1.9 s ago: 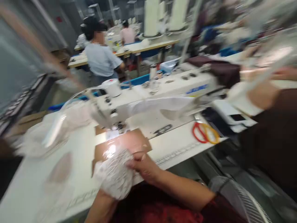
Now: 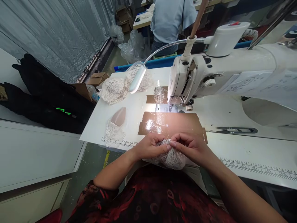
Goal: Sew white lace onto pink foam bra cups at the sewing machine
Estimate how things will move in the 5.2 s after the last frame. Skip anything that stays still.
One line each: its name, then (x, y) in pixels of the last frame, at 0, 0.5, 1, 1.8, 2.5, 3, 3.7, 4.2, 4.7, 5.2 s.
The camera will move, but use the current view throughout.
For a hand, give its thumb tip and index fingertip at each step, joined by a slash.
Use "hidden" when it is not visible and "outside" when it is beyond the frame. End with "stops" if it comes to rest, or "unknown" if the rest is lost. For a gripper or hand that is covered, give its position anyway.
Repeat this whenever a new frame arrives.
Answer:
pink foam bra cup with white lace: (169, 155) (169, 153) (148, 114) (159, 122) stops
sheer lace garment with cups: hidden hidden hidden (232, 113) (274, 135) (276, 132) (275, 132) (280, 133) (281, 132) (283, 131)
left hand: (173, 148)/(165, 151) (174, 144)/(169, 144) (158, 114)/(156, 117) (169, 122)/(171, 120) stops
right hand: (170, 142)/(172, 146) (172, 138)/(174, 142) (189, 123)/(187, 124) (178, 124)/(170, 122) (225, 138)/(218, 123) (224, 104)/(222, 99) (223, 115)/(219, 103) (223, 103)/(220, 104) unknown

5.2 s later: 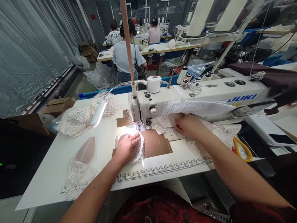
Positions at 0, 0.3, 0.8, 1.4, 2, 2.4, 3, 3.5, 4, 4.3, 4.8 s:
pink foam bra cup with white lace: (130, 145) (130, 145) (130, 145) (130, 145) (130, 144) (130, 144) (131, 145) (130, 143) (129, 138) (129, 136) (130, 134)
sheer lace garment with cups: (204, 131) (205, 132) (206, 131) (205, 131) (207, 130) (206, 130) (198, 134) stops
metal thread snips: hidden hidden hidden hidden hidden hidden (173, 149) (176, 146) (178, 143) stops
left hand: (139, 142)/(142, 138) (139, 142)/(143, 138) (139, 142)/(142, 138) (139, 142)/(143, 138) (139, 142)/(143, 138) (139, 142)/(143, 138) (139, 142)/(142, 138) (139, 142)/(141, 137) (137, 137)/(139, 134) (137, 135)/(140, 132) (137, 134)/(140, 131)
right hand: (177, 126)/(179, 127) (180, 130)/(175, 126) (177, 126)/(178, 127) (174, 124)/(173, 124) (175, 122)/(169, 120) (169, 128)/(168, 129) (169, 135)/(165, 132) (148, 136)/(153, 142) (145, 133)/(144, 137) (145, 135)/(142, 137) (148, 137)/(142, 139)

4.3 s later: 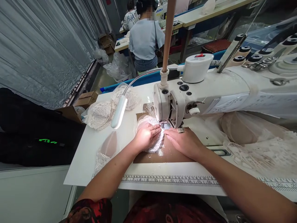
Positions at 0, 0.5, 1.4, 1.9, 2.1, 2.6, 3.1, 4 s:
pink foam bra cup with white lace: (151, 134) (152, 131) (157, 141) (160, 141) (160, 141) (154, 139) (155, 139) (149, 131)
left hand: (160, 134)/(163, 130) (160, 133)/(163, 129) (150, 134)/(157, 131) unknown

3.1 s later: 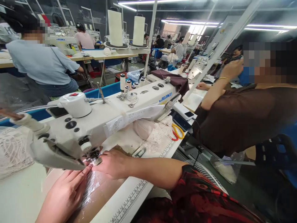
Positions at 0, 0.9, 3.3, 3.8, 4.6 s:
pink foam bra cup with white lace: (84, 186) (62, 186) outside stops
pink foam bra cup with white lace: outside outside (136, 154) (110, 209) (110, 218)
left hand: (87, 176)/(93, 167) (88, 176)/(94, 165) outside outside outside
right hand: (102, 169)/(100, 169) (103, 167)/(94, 171) outside outside (100, 222)/outside

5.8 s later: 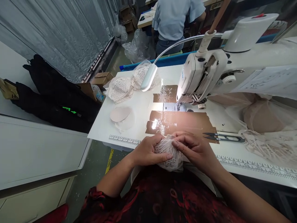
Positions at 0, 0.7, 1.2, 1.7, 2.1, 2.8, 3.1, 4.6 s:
pink foam bra cup with white lace: (170, 153) (169, 152) (174, 151) (145, 114) (165, 112) (166, 114) (165, 111) (172, 129)
left hand: (173, 158)/(170, 147) (171, 143)/(171, 144) (176, 144)/(174, 144) (149, 107)/(145, 114) (181, 121)/(177, 124) (178, 116)/(180, 114) (177, 114)/(179, 111) (173, 125)/(177, 120)
right hand: (174, 142)/(174, 146) (172, 139)/(175, 142) (175, 139)/(179, 144) (195, 125)/(193, 127) (189, 117)/(182, 119) (191, 119)/(180, 116) (190, 119)/(179, 114) (186, 120)/(181, 121)

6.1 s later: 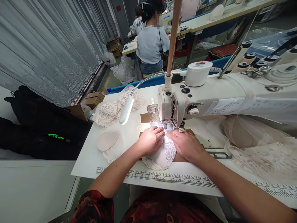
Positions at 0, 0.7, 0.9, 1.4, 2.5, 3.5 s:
pink foam bra cup with white lace: (160, 151) (156, 143) (157, 143) (155, 143) stops
left hand: (163, 140)/(165, 132) (158, 141)/(164, 135) (165, 147)/(165, 141) (162, 147)/(163, 142) (156, 147)/(161, 144) (162, 146)/(159, 147)
right hand: (175, 139)/(167, 136) (178, 138)/(171, 138) (177, 138)/(171, 138) (175, 140)/(168, 139) (174, 144)/(166, 142) (170, 152)/(166, 150)

